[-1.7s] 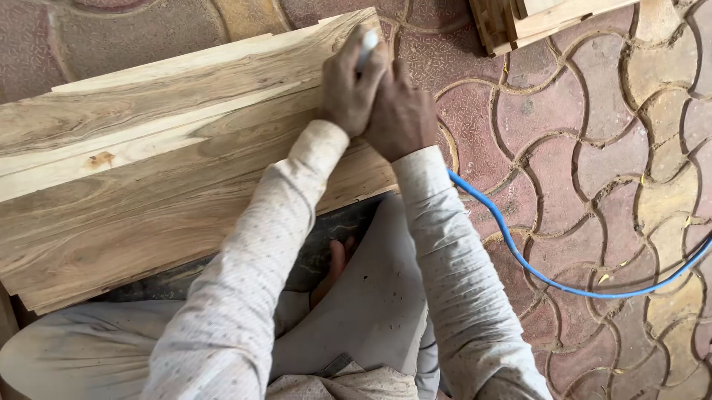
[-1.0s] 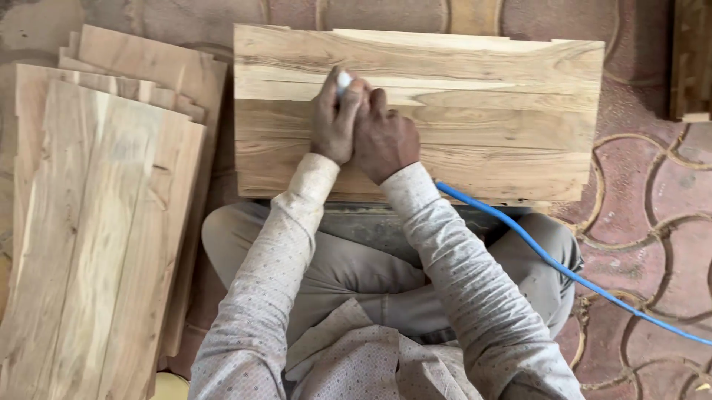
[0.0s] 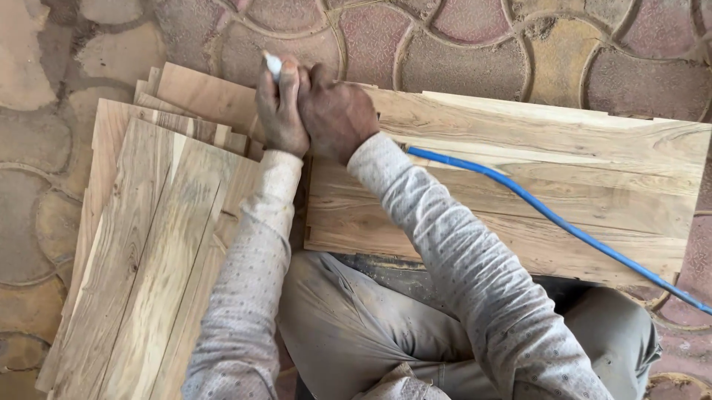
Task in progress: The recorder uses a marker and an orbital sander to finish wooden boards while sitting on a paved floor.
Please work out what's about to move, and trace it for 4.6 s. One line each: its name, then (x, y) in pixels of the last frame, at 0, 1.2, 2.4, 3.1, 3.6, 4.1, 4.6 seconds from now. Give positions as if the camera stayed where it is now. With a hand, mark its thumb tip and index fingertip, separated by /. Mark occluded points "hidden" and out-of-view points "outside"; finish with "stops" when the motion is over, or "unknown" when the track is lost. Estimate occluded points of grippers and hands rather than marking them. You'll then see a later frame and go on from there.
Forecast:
small white nozzle bottle (marker): (274, 66) (542, 46) (512, 56) (695, 91) (372, 69) (371, 95) (655, 124)
orbital sander with blue air hose: (332, 117) (560, 118) (529, 124) (682, 163) (410, 135) (414, 151) (656, 189)
left hand: (286, 65)/(296, 66) (564, 49)/(550, 27) (528, 64)/(524, 61) outside/(700, 95) (388, 81)/(384, 71) (384, 98)/(386, 100) (685, 126)/(654, 136)
right hand: (304, 106)/(311, 70) (511, 108)/(555, 69) (512, 98)/(529, 77) (633, 137)/(699, 108) (392, 107)/(407, 90) (392, 133)/(406, 103) (630, 169)/(673, 138)

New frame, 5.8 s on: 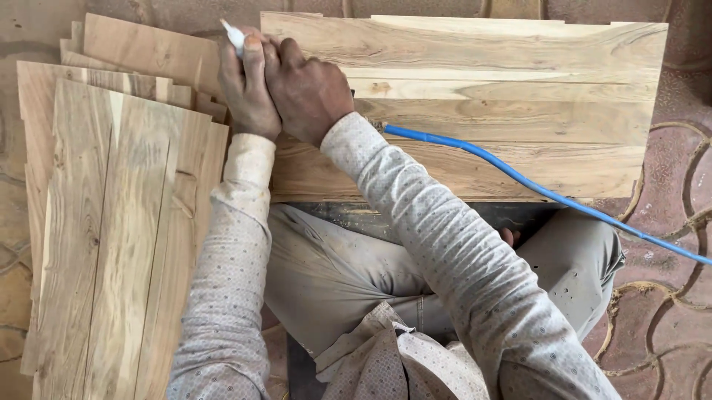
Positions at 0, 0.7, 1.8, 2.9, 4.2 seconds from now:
small white nozzle bottle (marker): (235, 38) outside (270, 39) (287, 49) (494, 45)
orbital sander with blue air hose: (306, 98) (363, 59) (387, 68) (485, 94) (498, 115)
left hand: (248, 42)/(264, 39) outside (283, 34)/(294, 43) (305, 45)/(308, 47) (507, 49)/(501, 59)
right hand: (278, 82)/(274, 36) (314, 69)/(341, 14) (368, 66)/(391, 32) (473, 83)/(509, 61) (474, 99)/(497, 65)

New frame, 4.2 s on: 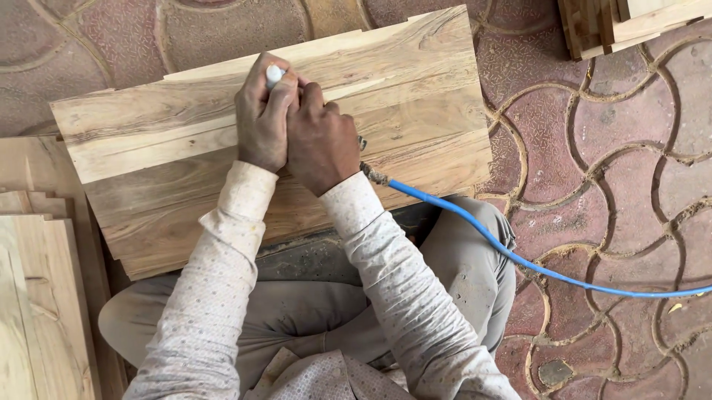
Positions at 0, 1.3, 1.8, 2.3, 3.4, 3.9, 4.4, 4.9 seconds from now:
small white nozzle bottle (marker): (274, 76) (205, 97) (295, 64) hidden (386, 62) (179, 156) (380, 106) outside
orbital sander with blue air hose: (317, 139) (277, 150) (348, 130) (447, 49) (417, 126) (253, 179) (418, 162) outside
left hand: (287, 76)/(291, 86) (223, 98)/(230, 100) (309, 70)/(314, 76) unknown
right hand: (294, 125)/(301, 88) (248, 144)/(248, 97) (314, 104)/(325, 80) (391, 49)/(433, 18) (391, 104)/(410, 76) (222, 168)/(229, 144) (398, 143)/(410, 121) outside

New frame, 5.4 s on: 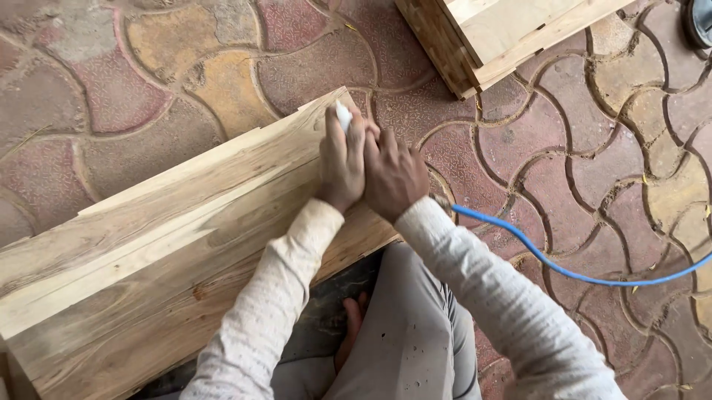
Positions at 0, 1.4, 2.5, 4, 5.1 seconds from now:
small white nozzle bottle (marker): (344, 116) (322, 110) (278, 96) (238, 101) (239, 106)
orbital sander with blue air hose: (387, 178) (362, 197) (377, 126) (352, 123) (373, 121)
left hand: (359, 117)/(360, 114) (331, 113)/(322, 104) (287, 98)/(279, 96) (248, 100)/(244, 106) (245, 100)/(241, 107)
right hand: (362, 155)/(374, 129) (340, 196)/(361, 179) (361, 111)/(386, 93) (339, 116)/(370, 78) (363, 128)/(386, 85)

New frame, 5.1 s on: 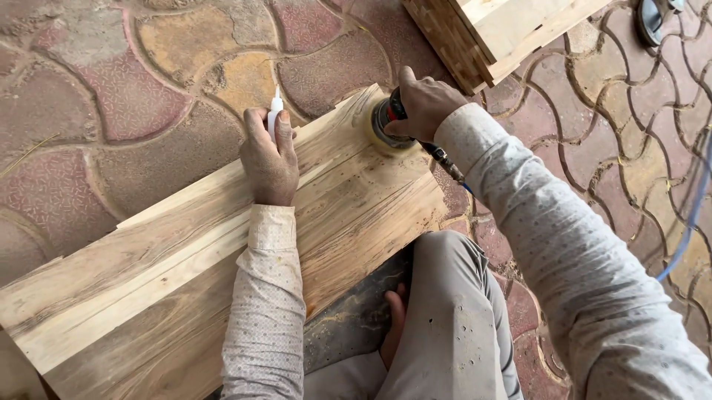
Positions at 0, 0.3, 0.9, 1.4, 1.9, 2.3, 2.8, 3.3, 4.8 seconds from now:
small white nozzle bottle (marker): (275, 116) (270, 116) (215, 209) (359, 126) (284, 277) (407, 207) (223, 376) (224, 373) (323, 306)
orbital sander with blue air hose: (395, 122) (422, 163) (274, 242) (397, 172) (337, 296) (440, 253) (299, 365) (303, 365) (369, 242)
left hand: (282, 109)/(275, 117) (284, 115)/(271, 117) (240, 202)/(242, 197) (370, 129)/(369, 129) (305, 265)/(305, 262) (417, 206)/(415, 207) (246, 363)/(248, 351) (243, 367)/(243, 348) (334, 309)/(319, 306)
right hand: (387, 129)/(405, 88) (419, 179)/(436, 136) (243, 221)/(252, 198) (359, 165)/(370, 137) (312, 282)/(319, 266) (403, 239)/(414, 213) (257, 364)/(269, 340) (261, 368)/(265, 341) (357, 234)/(375, 217)

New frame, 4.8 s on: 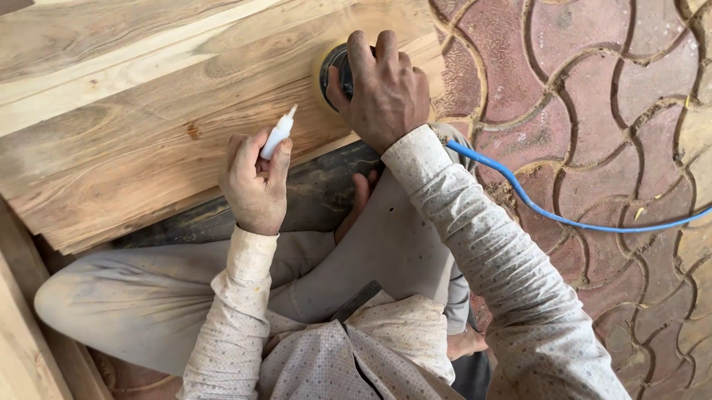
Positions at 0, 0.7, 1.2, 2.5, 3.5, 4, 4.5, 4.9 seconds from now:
small white nozzle bottle (marker): (278, 134) (311, 159) (316, 158) (167, 192) (12, 262) (304, 159) (24, 235) (237, 112)
orbital sander with blue air hose: (347, 78) (336, 76) (370, 73) (304, 103) (135, 215) (249, 170) (122, 206) (212, 141)
left hand: (290, 140)/(275, 134) (318, 167)/(304, 157) (324, 164)/(310, 156) (173, 195)/(172, 188) (24, 255)/(20, 233) (311, 170)/(302, 156) (21, 233)/(46, 203) (243, 117)/(246, 108)
right hand: (335, 64)/(361, 45) (323, 62)/(349, 41) (357, 55)/(391, 29) (293, 89)/(317, 68) (86, 228)/(89, 211) (173, 178)/(173, 172) (113, 188)/(112, 179) (162, 171)/(158, 161)

